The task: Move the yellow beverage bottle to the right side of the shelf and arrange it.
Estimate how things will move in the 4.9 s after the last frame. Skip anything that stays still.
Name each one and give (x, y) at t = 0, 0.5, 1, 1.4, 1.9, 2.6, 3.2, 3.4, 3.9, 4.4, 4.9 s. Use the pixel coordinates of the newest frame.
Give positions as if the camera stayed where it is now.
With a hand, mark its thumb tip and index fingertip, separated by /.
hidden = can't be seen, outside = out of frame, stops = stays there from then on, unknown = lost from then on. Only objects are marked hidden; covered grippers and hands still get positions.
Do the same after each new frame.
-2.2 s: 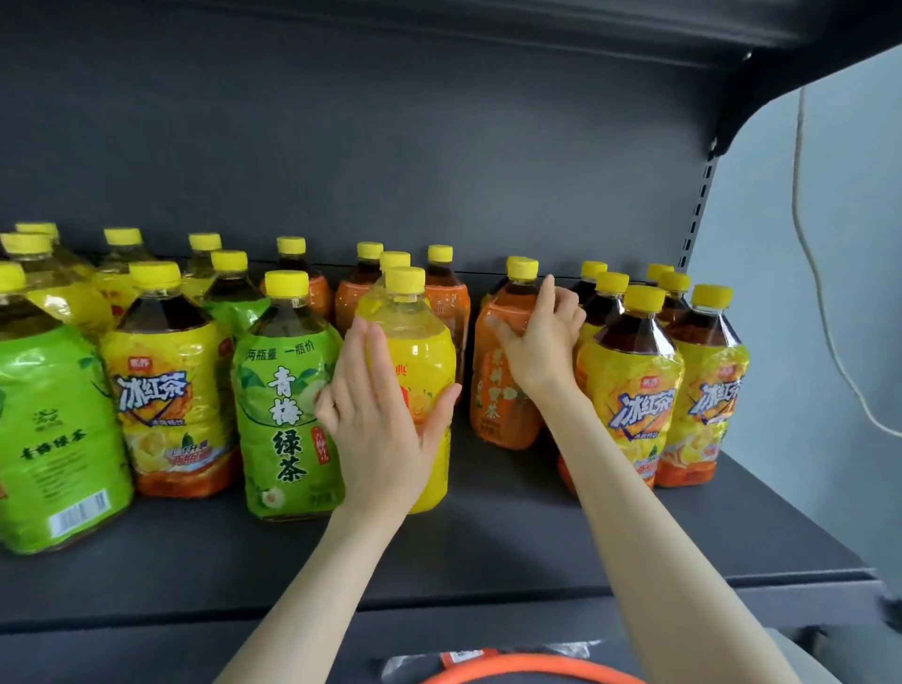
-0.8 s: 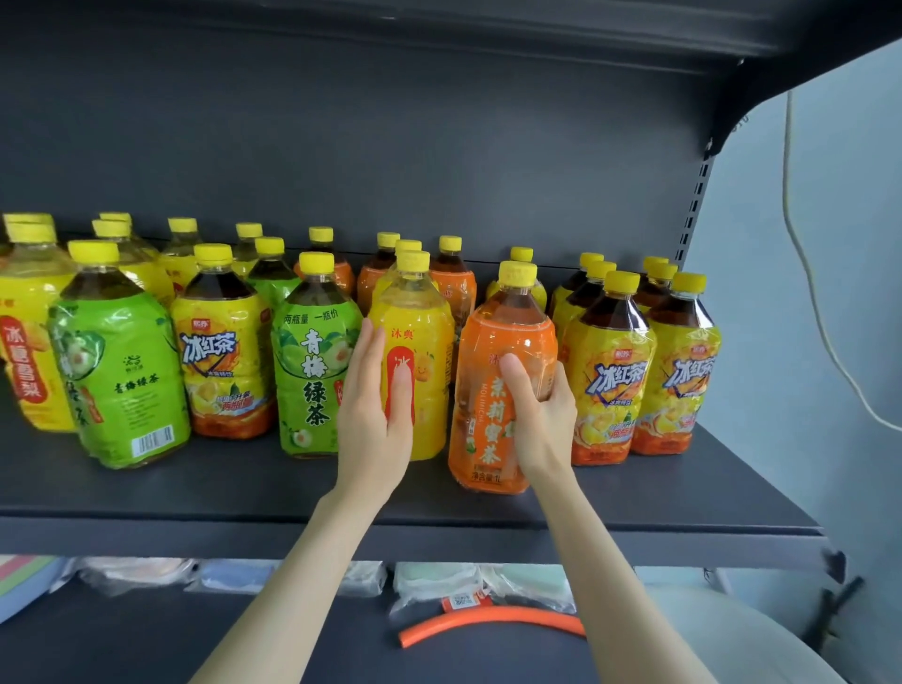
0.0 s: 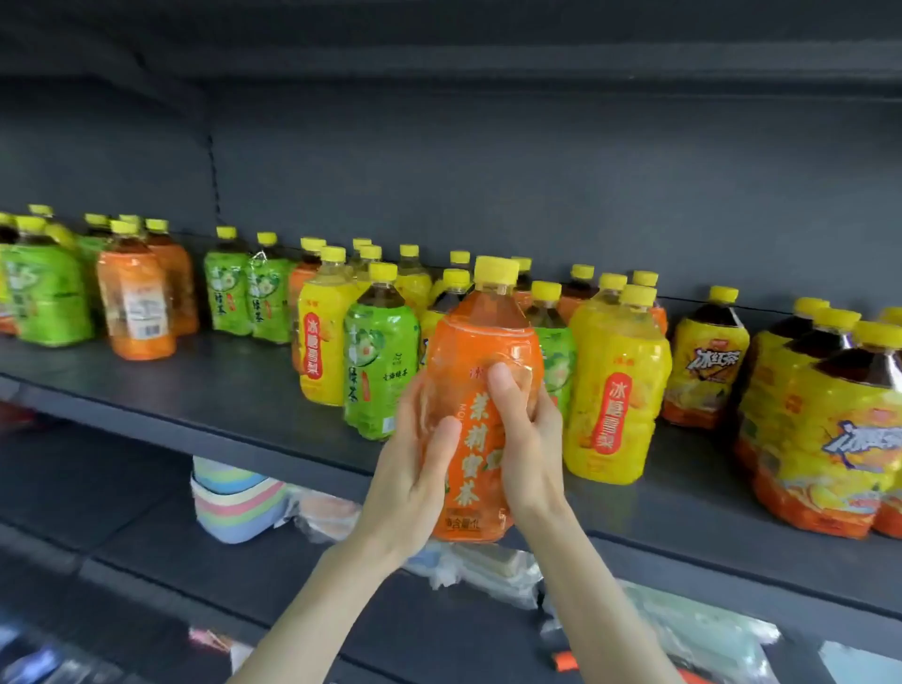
orange jasmine tea bottle: (479, 409) outside outside (35, 268) (86, 269) (10, 278) (121, 484) (319, 492) (620, 399) (714, 386) (683, 369)
orange jasmine tea bottle: (302, 293) (302, 293) (302, 293) (302, 293) (290, 306) (172, 319) (282, 439) (399, 437) (563, 399) (594, 401) (598, 399)
left hand: (456, 408)/(441, 359) (85, 380)/(119, 337) (151, 317)/(197, 324) (259, 288)/(276, 286) (299, 297)/(312, 284) (177, 327)/(216, 307) (281, 425)/(350, 395) (406, 427)/(442, 394) (582, 398)/(562, 369) (609, 406)/(551, 375) (609, 404)/(558, 373)
right hand: (487, 377)/(479, 363) (113, 341)/(165, 348) (178, 300)/(223, 310) (228, 308)/(276, 319) (234, 308)/(278, 318) (195, 321)/(244, 335) (380, 494)/(460, 498) (528, 489)/(589, 496) (697, 406)/(705, 416) (700, 374)/(710, 373) (663, 353)/(676, 354)

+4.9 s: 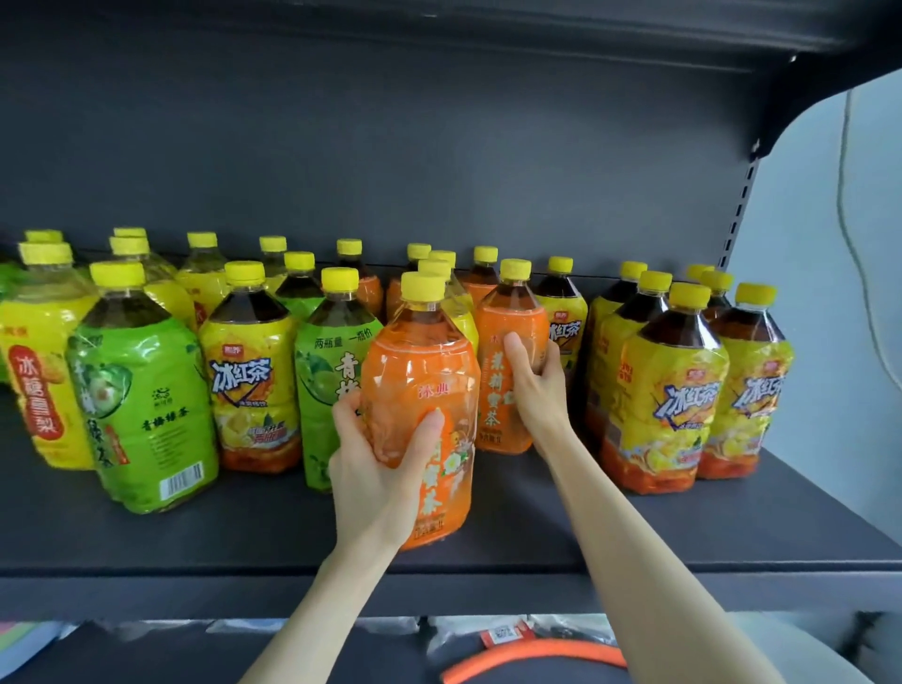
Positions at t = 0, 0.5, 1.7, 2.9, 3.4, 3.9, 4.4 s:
orange jasmine tea bottle: (510, 364) (498, 352) (490, 299) stops
orange jasmine tea bottle: (420, 416) (427, 408) (510, 398) (475, 381) (418, 323) stops
yellow pear drink bottle: (458, 313) (458, 313) (429, 385) (398, 420) (447, 443) (500, 428) (500, 426)
left hand: (435, 418)/(381, 384) (444, 417)/(389, 379) (462, 283)/(406, 243) (424, 324)/(388, 279) (445, 320)/(452, 289) (348, 387)/(275, 329) (405, 279)/(382, 249)
right hand: (505, 336)/(520, 332) (500, 330)/(503, 330) (526, 387)/(524, 362) (477, 368)/(498, 357) (474, 409)/(473, 367) (522, 395)/(531, 361) (523, 393)/(536, 359)

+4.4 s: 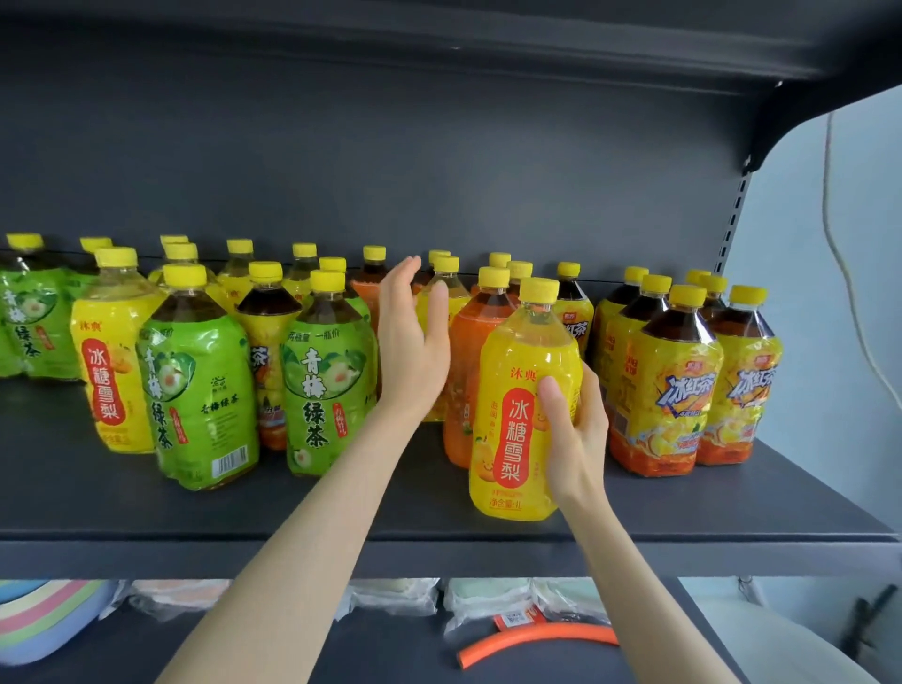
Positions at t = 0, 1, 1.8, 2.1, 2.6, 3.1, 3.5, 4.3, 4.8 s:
yellow pear drink bottle: (524, 406) (522, 408) (498, 397) (486, 388) (510, 398) (466, 408) (162, 451) (53, 394) (81, 387)
yellow pear drink bottle: (445, 324) (421, 358) (421, 397) (410, 393) (418, 408) (332, 423) outside (28, 368) (127, 342)
left hand: (438, 280)/(416, 254) (432, 270)/(400, 267) (444, 336)/(386, 300) (452, 375)/(362, 335) (452, 414)/(373, 360) (351, 430)/(300, 375) outside outside (61, 332)/(75, 312)
right hand: (543, 378)/(552, 352) (541, 383)/(546, 356) (517, 373)/(526, 349) (501, 359)/(509, 339) (528, 375)/(518, 365) (485, 380)/(460, 371) (113, 426)/(142, 407) outside/(64, 356) outside/(110, 356)

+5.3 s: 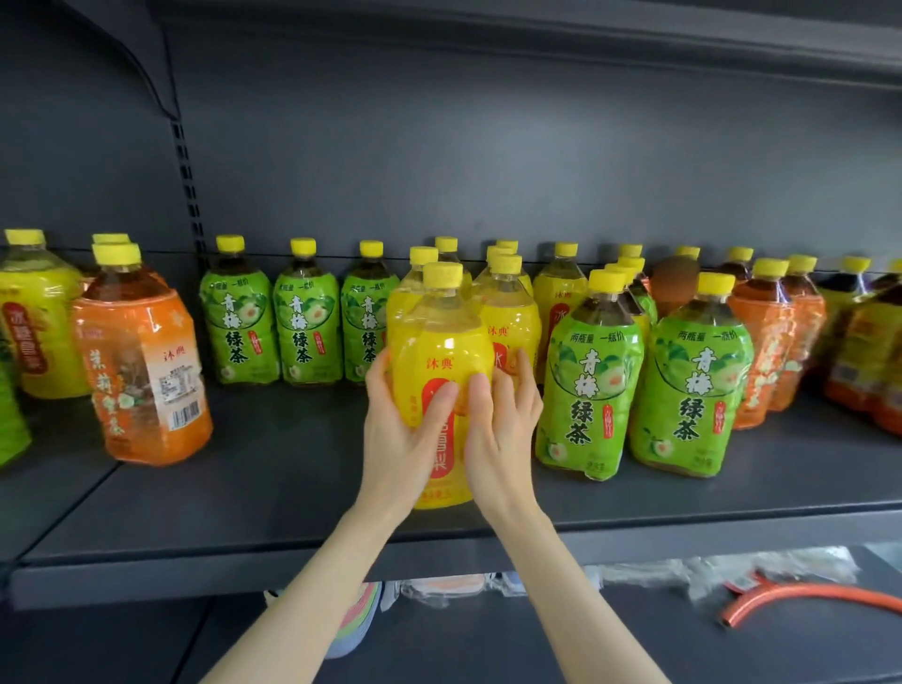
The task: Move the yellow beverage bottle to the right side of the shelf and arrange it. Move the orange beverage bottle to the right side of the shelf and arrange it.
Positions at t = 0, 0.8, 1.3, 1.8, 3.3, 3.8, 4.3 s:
yellow pear drink bottle: (441, 391) (431, 367) stops
green plum tea bottle: (589, 381) (589, 381) (589, 381) (628, 385) (161, 447) (144, 393) (161, 383)
green plum tea bottle: (691, 381) (691, 381) (691, 381) (691, 380) (348, 424) (323, 373) (337, 343)
left hand: (456, 379)/(404, 339) (446, 364)/(400, 333) (593, 383)/(551, 350) (679, 382)/(572, 361) (181, 445)/(146, 412) (168, 398)/(138, 374) (179, 385)/(162, 361)
right hand: (478, 375)/(468, 366) (496, 377)/(516, 351) (669, 385)/(674, 376) (698, 388)/(696, 367) (322, 431)/(351, 405) (277, 374)/(325, 360) (303, 339)/(350, 331)

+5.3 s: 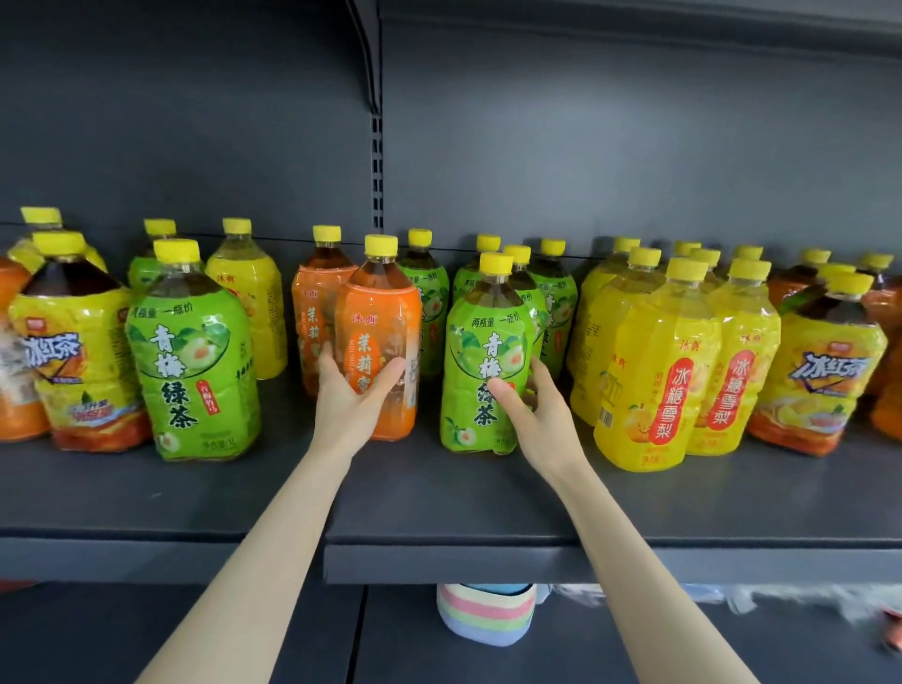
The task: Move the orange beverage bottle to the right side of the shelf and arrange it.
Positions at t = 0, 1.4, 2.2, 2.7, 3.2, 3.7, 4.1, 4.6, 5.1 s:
orange jasmine tea bottle: (378, 343) (406, 374) (410, 377) (585, 453) outside outside outside outside outside
orange jasmine tea bottle: (318, 310) (342, 318) (328, 361) (455, 398) outside outside outside outside outside
left hand: (403, 357)/(339, 331) (328, 310)/(282, 311) (311, 373)/(291, 348) (457, 436)/(418, 377) outside outside outside outside outside
right hand: (489, 378)/(510, 348) (378, 375)/(427, 361) (396, 377)/(418, 361) (605, 460)/(597, 448) outside outside outside outside outside

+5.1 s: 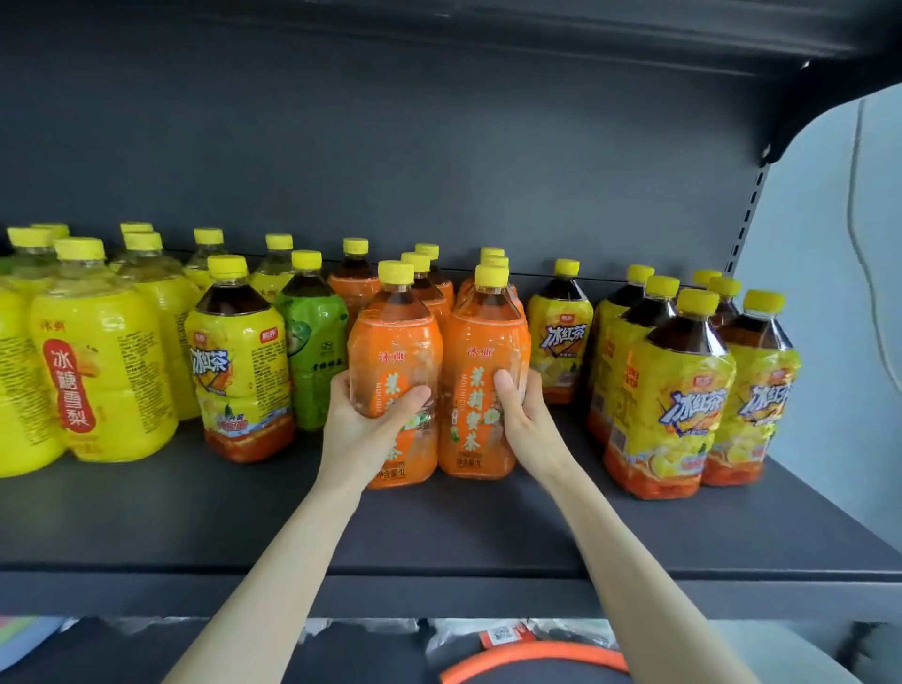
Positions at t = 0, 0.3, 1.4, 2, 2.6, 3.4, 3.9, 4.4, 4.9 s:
green plum tea bottle: (314, 346) (314, 346) (314, 346) (308, 341) (281, 374) (220, 412) outside outside outside
left hand: (426, 389)/(373, 361) (411, 385)/(363, 359) (219, 342)/(194, 310) (215, 348)/(171, 318) (210, 352)/(166, 318) (131, 414)/(160, 393) outside outside outside
right hand: (495, 371)/(504, 355) (493, 375)/(503, 358) (268, 363)/(293, 343) (287, 307)/(343, 293) (254, 335)/(327, 317) (182, 370)/(282, 333) outside outside outside

